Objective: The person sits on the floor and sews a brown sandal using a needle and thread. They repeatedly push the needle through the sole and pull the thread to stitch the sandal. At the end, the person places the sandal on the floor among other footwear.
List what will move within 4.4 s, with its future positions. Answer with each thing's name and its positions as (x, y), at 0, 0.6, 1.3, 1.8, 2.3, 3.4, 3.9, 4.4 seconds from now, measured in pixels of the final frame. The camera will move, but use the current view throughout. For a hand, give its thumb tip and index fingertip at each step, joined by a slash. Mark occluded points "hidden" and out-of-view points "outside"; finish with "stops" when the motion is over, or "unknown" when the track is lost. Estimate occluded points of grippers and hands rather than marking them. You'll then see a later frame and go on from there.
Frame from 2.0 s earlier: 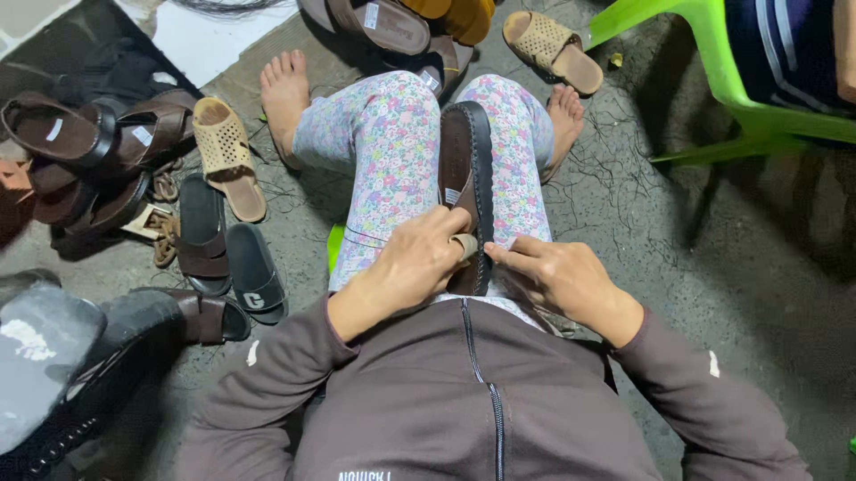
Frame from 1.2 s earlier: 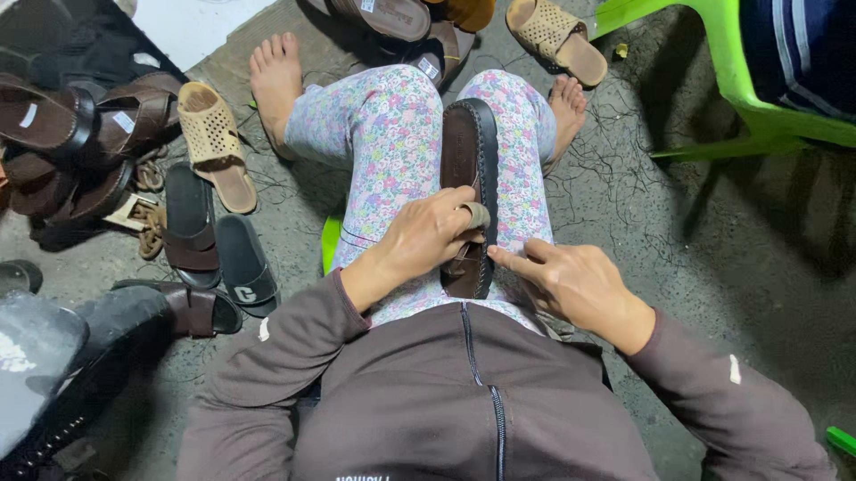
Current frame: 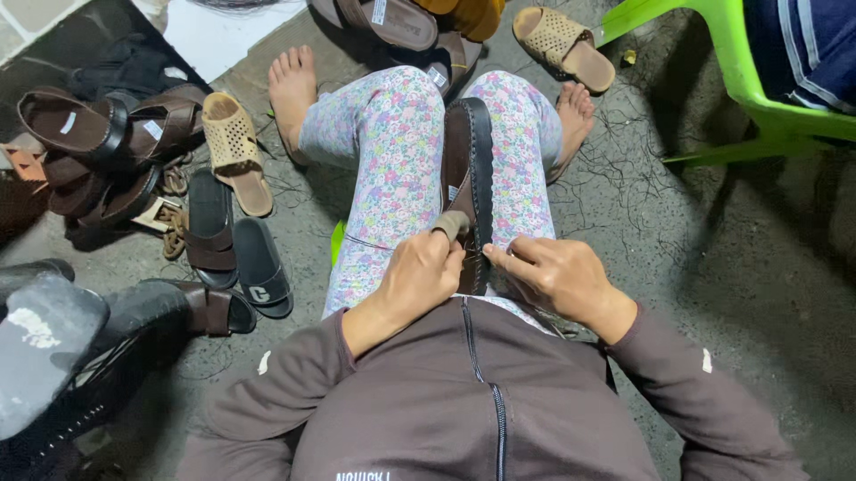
wooden-handled sewing awl: hidden hidden (544, 277) (509, 275) hidden (527, 239) (587, 260) (504, 248)
black sewing thread: (368, 243) (370, 241) (378, 235) (377, 233) (374, 240) (396, 123) (485, 250) (406, 243)
left hand: (463, 244)/(447, 256) (472, 258)/(471, 230) (478, 267)/(473, 274) (475, 258)/(459, 274) (437, 262)/(452, 255) (539, 99)/(537, 100) (400, 276)/(423, 266) (357, 209)/(349, 207)
right hand: (514, 262)/(492, 255) (539, 278)/(506, 251) (509, 280)/(509, 271) (511, 284)/(509, 276) (843, 246)/(826, 215) (496, 258)/(496, 255) (556, 273)/(547, 248) (526, 268)/(501, 245)

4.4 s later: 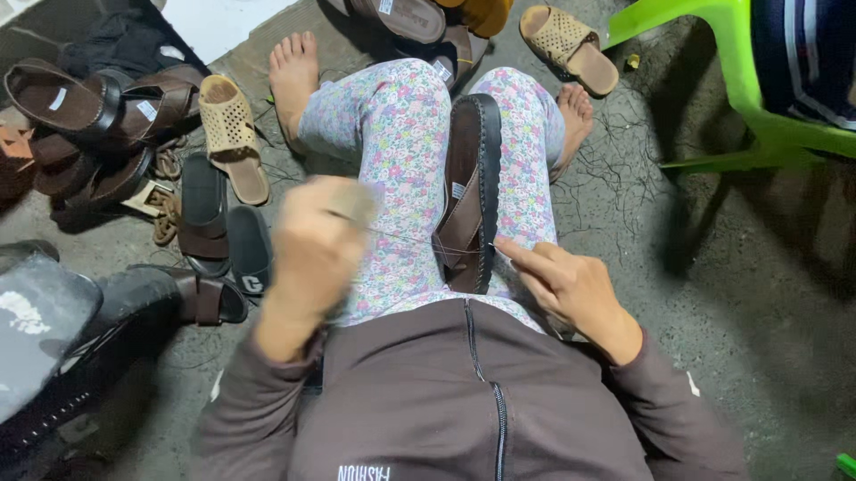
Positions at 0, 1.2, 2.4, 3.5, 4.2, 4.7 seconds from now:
wooden-handled sewing awl: (506, 249) hidden hidden (557, 263) (536, 301) (505, 272)
black sewing thread: (408, 240) (362, 223) (370, 236) (387, 219) stops
left hand: (360, 203)/(352, 201) (482, 227)/(461, 219) (468, 241)/(453, 249) (468, 269)/(464, 279) (483, 266)/(467, 279) (477, 260)/(467, 268)
right hand: (526, 269)/(502, 245) (518, 250)/(496, 242) (514, 260)/(493, 248) (526, 269)/(526, 249) (507, 301)/(500, 299) (507, 283)/(509, 276)

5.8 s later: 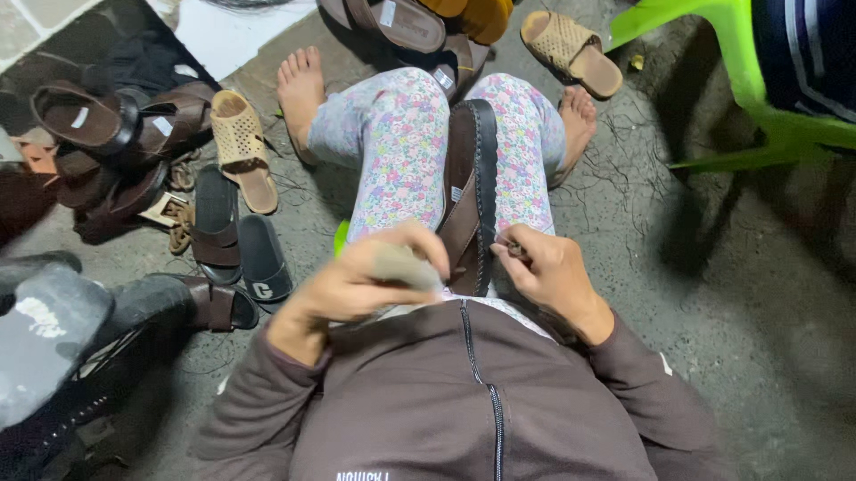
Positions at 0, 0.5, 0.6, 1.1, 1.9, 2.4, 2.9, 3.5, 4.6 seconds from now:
wooden-handled sewing awl: (515, 250) (523, 244) (523, 243) (551, 249) (498, 246) hidden hidden hidden hidden
black sewing thread: (370, 227) (397, 126) (398, 127) (415, 172) (445, 249) (364, 228) (358, 227) (368, 234) (367, 242)
left hand: (430, 290)/(438, 296) (553, 22)/(557, 38) (540, 12)/(541, 33) (428, 176)/(462, 195) (443, 218)/(433, 208) (469, 216)/(458, 217) (458, 205)/(449, 214) (470, 258)/(467, 258) (468, 259)/(460, 255)
right hand: (500, 253)/(501, 248) (492, 253)/(503, 259) (492, 254)/(501, 259) (512, 266)/(516, 267) (522, 264)/(495, 243) (531, 260)/(501, 239) (516, 251)/(489, 244) (510, 253)/(493, 248) (513, 251)/(486, 242)

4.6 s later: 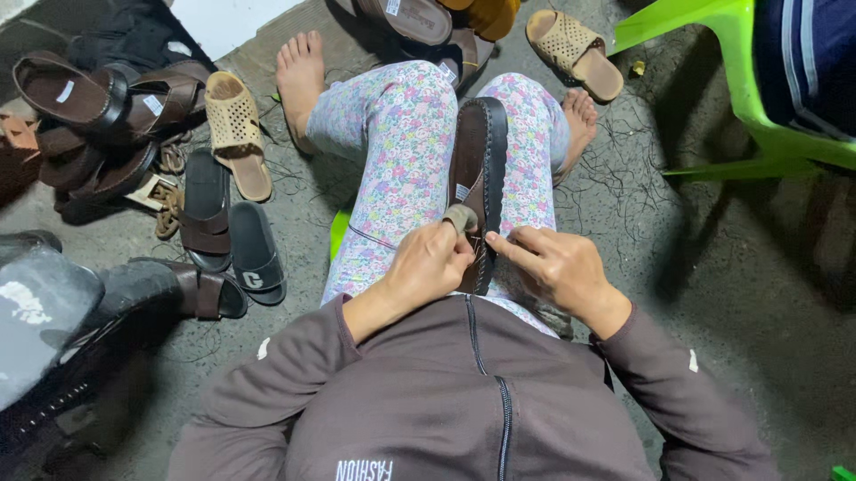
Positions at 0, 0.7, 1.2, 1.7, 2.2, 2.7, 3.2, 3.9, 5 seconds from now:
wooden-handled sewing awl: hidden (574, 272) (539, 286) (509, 271) (769, 262) (516, 248) (534, 237) (553, 249) (502, 239)
black sewing thread: (370, 237) (378, 231) (383, 241) (380, 238) (542, 240) (358, 257) (452, 191) hidden (371, 202)
left hand: (472, 258)/(464, 254) (467, 254)/(475, 254) (490, 264)/(481, 268) (477, 256)/(474, 263) (454, 267)/(444, 233) (451, 279)/(462, 285) (468, 82)/(466, 106) (500, 130)/(508, 161) (473, 228)/(455, 209)
right hand: (517, 252)/(491, 242) (550, 284)/(540, 253) (502, 289)/(502, 279) (511, 284)/(512, 275) (777, 254)/(753, 243) (502, 242)/(505, 240) (500, 246)/(501, 249) (513, 259)/(516, 262) (527, 256)/(500, 238)

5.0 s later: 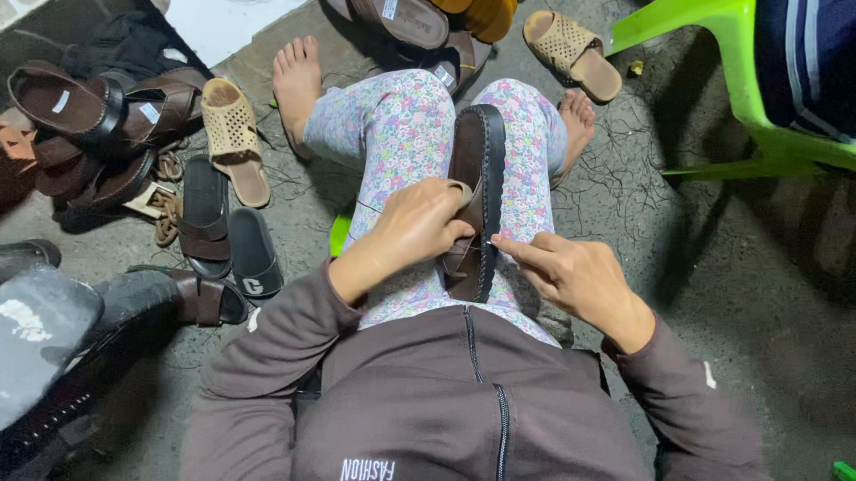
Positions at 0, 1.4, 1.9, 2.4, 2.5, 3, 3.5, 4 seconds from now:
black sewing thread: (368, 208) (381, 235) (368, 236) (371, 235) (373, 235) (370, 236) (377, 235) (522, 247)
left hand: (471, 233)/(453, 214) (493, 277)/(496, 274) (462, 241)/(454, 236) (466, 251)/(453, 257) (467, 251)/(455, 260) (465, 249)/(455, 247) (480, 260)/(479, 242) (474, 240)/(482, 234)
right hand: (525, 261)/(499, 243) (513, 251)/(503, 249) (510, 246)/(495, 244) (509, 251)/(491, 243) (509, 251)/(492, 244) (507, 253)/(490, 243) (519, 260)/(497, 245) (568, 276)/(542, 242)

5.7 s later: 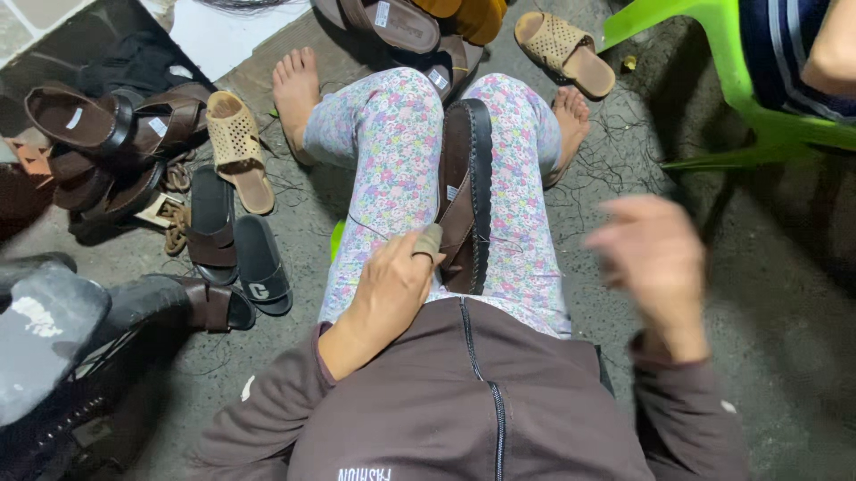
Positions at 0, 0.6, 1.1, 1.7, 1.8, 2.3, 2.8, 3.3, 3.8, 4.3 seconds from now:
brown sandal with black sole: (465, 195) (463, 196) (463, 194) (463, 187) (463, 187) (463, 187) (463, 187) (463, 187) (464, 185) (460, 177)
wooden-handled sewing awl: hidden (498, 254) (500, 242) (520, 230) (522, 225) (521, 227) (556, 228) (492, 234) hidden hidden
black sewing thread: (368, 227) (348, 254) (348, 251) (405, 236) (404, 231) (397, 137) (396, 190) (394, 242) (358, 209) (358, 207)
left hand: (436, 259)/(432, 242) (436, 270)/(419, 280) (453, 265)/(422, 277) (363, 252)/(378, 237) (364, 198)/(402, 197) (541, 43)/(533, 84) (440, 223)/(449, 252) (335, 189)/(321, 190) (460, 221)/(442, 216) (450, 203)/(438, 208)
right hand: (646, 225)/(632, 210) (502, 266)/(490, 253) (491, 244)/(492, 237) (491, 236)/(492, 234) (489, 233)/(491, 230) (488, 237)/(493, 243) (535, 233)/(522, 222) (511, 251)/(488, 231) (514, 249)/(490, 232) (521, 240)/(490, 227)

